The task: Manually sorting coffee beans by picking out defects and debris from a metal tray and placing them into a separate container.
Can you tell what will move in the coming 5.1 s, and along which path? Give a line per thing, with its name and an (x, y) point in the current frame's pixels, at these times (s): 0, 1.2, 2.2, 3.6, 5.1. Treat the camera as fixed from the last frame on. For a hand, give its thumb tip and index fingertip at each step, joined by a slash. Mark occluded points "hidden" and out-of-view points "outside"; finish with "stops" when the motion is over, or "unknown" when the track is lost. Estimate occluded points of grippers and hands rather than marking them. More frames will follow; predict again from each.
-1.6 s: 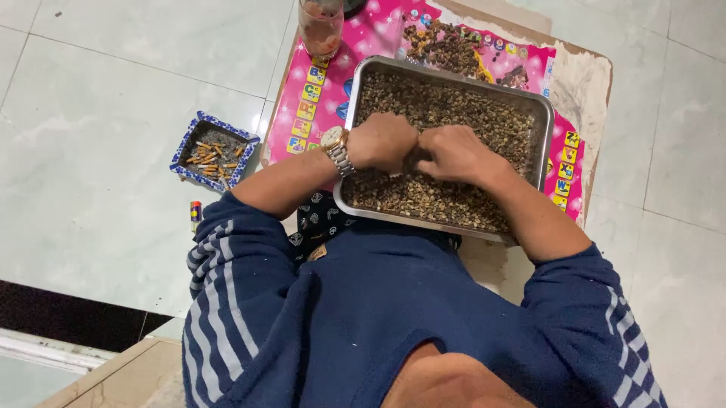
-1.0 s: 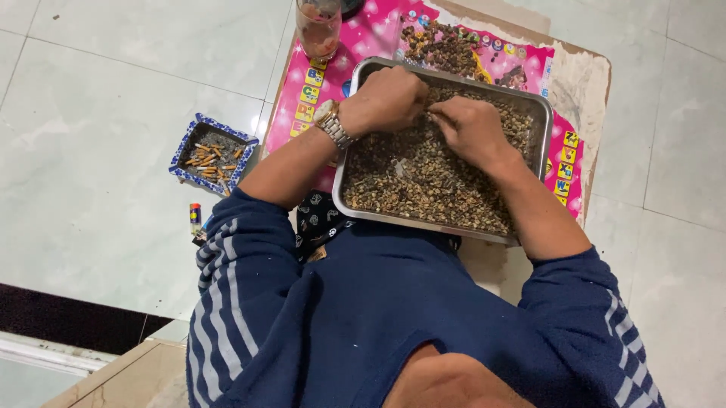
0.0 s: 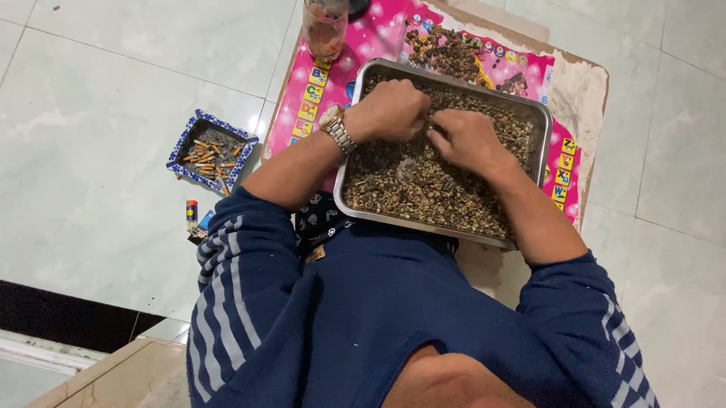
left hand: (418, 122)/(413, 117) (410, 104)/(407, 114) (413, 129)/(407, 127) (404, 142)/(396, 136) (407, 151)/(403, 134)
right hand: (433, 132)/(439, 129) (427, 129)/(427, 127) (426, 131)/(432, 134) (417, 148)/(429, 134) (436, 123)/(436, 122)

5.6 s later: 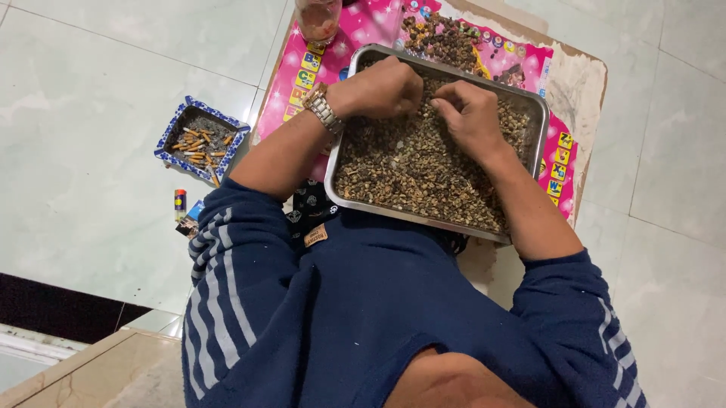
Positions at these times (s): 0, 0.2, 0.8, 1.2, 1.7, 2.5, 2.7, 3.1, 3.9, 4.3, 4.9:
left hand: (406, 109)/(412, 110) (404, 116)/(415, 108) (406, 117)/(404, 115) (394, 141)/(395, 135) (420, 90)/(415, 102) (404, 122)/(405, 122) (401, 134)/(408, 126) (400, 136)/(398, 137) (405, 129)/(404, 130) (396, 146)/(400, 144) (402, 148)/(393, 138)
right hand: (437, 104)/(436, 97) (436, 108)/(438, 96) (419, 130)/(421, 127) (429, 116)/(423, 115) (438, 104)/(436, 102) (439, 105)/(436, 95) (440, 98)/(439, 95) (450, 94)/(446, 88) (458, 101)/(450, 101) (427, 127)/(426, 120) (425, 136)/(425, 133)

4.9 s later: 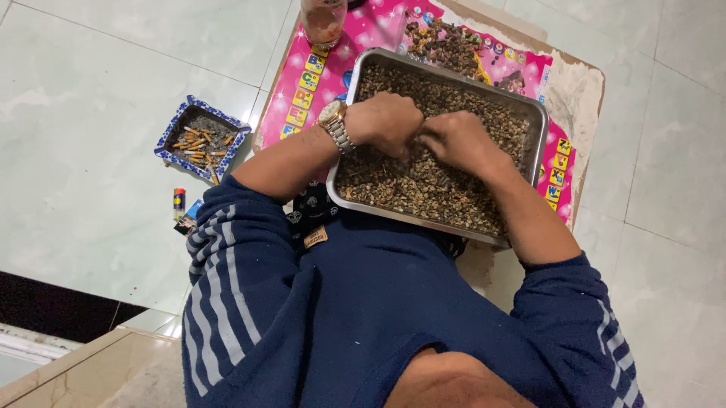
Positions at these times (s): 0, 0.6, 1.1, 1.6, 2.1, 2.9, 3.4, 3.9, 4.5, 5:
left hand: (403, 151)/(394, 140) (411, 129)/(416, 129) (395, 125)/(401, 133) (403, 128)/(399, 138) (408, 112)/(413, 115) (406, 146)/(407, 141) (403, 162)/(407, 156) (388, 155)/(388, 148) (405, 110)/(411, 106) (409, 96)/(416, 99)
right hand: (426, 139)/(426, 136) (440, 121)/(439, 117) (433, 117)/(438, 125) (431, 122)/(429, 125) (463, 37)/(464, 28) (379, 317)/(397, 310) (383, 323)/(383, 259) (423, 162)/(426, 134) (429, 124)/(428, 122) (432, 118)/(428, 113)

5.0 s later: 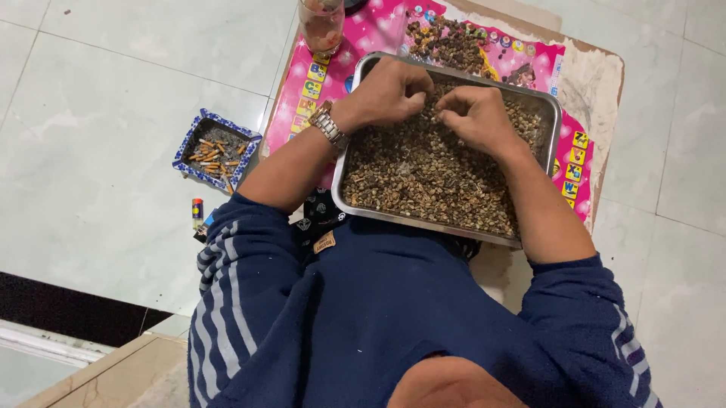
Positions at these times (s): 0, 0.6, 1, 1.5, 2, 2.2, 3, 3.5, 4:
left hand: (419, 96)/(426, 98) (411, 92)/(424, 95) (422, 103)/(421, 98) (409, 121)/(407, 121) (409, 103)/(414, 107) (408, 98)/(414, 108) (425, 108)/(421, 108) (424, 96)/(427, 98) (402, 128)/(411, 119)
right hand: (445, 116)/(440, 111) (449, 109)/(442, 99) (443, 113)/(440, 106) (433, 135)/(433, 118) (436, 119)/(433, 112) (436, 121)/(432, 112) (437, 119)/(437, 118) (456, 112)/(449, 103) (435, 135)/(438, 126)

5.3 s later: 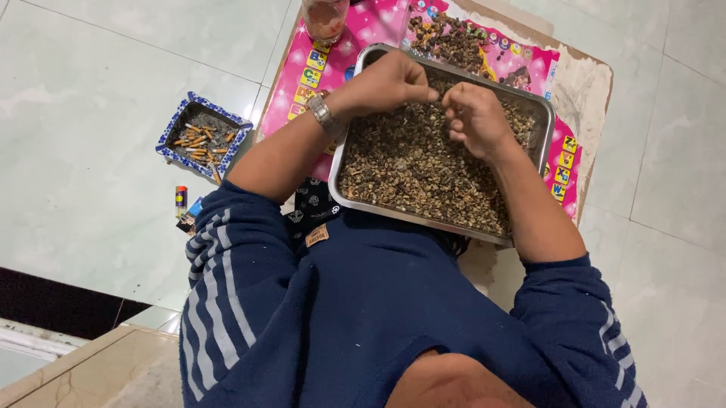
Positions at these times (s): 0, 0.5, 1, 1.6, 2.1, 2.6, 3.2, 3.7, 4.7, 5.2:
left hand: (431, 98)/(412, 105) (418, 110)/(416, 109) (439, 112)/(432, 116) (415, 313)/(381, 278) (456, 191)/(410, 185) (400, 127)/(401, 123) (409, 125)/(399, 128) (408, 128)/(404, 127) (417, 105)/(410, 105) (406, 116)/(407, 114)
right hand: (451, 91)/(447, 101) (435, 116)/(435, 109) (433, 116)/(440, 120) (432, 116)/(435, 107) (425, 110)/(430, 104) (421, 131)/(424, 120) (430, 126)/(430, 124) (426, 128)/(428, 126) (438, 98)/(439, 107) (428, 116)/(434, 121)

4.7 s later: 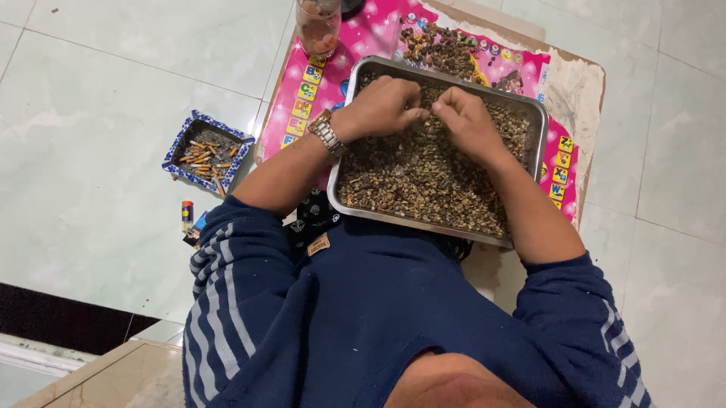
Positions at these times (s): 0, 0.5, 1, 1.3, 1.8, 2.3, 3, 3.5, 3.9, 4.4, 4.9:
left hand: (417, 114)/(410, 114) (406, 125)/(408, 123) (407, 89)/(422, 86) (451, 27)/(464, 10) (391, 147)/(387, 137) (409, 126)/(407, 126) (406, 124)/(402, 123) (407, 133)/(398, 133) (420, 111)/(426, 113) (416, 144)/(411, 136) (420, 134)/(414, 133)
right hand: (437, 106)/(439, 115) (429, 124)/(435, 129) (470, 60)/(466, 78) outside (421, 153)/(430, 131) (430, 129)/(428, 131) (437, 126)/(439, 123) (436, 135)/(436, 133) (435, 135)/(433, 133) (466, 117)/(460, 119) (429, 146)/(427, 143)

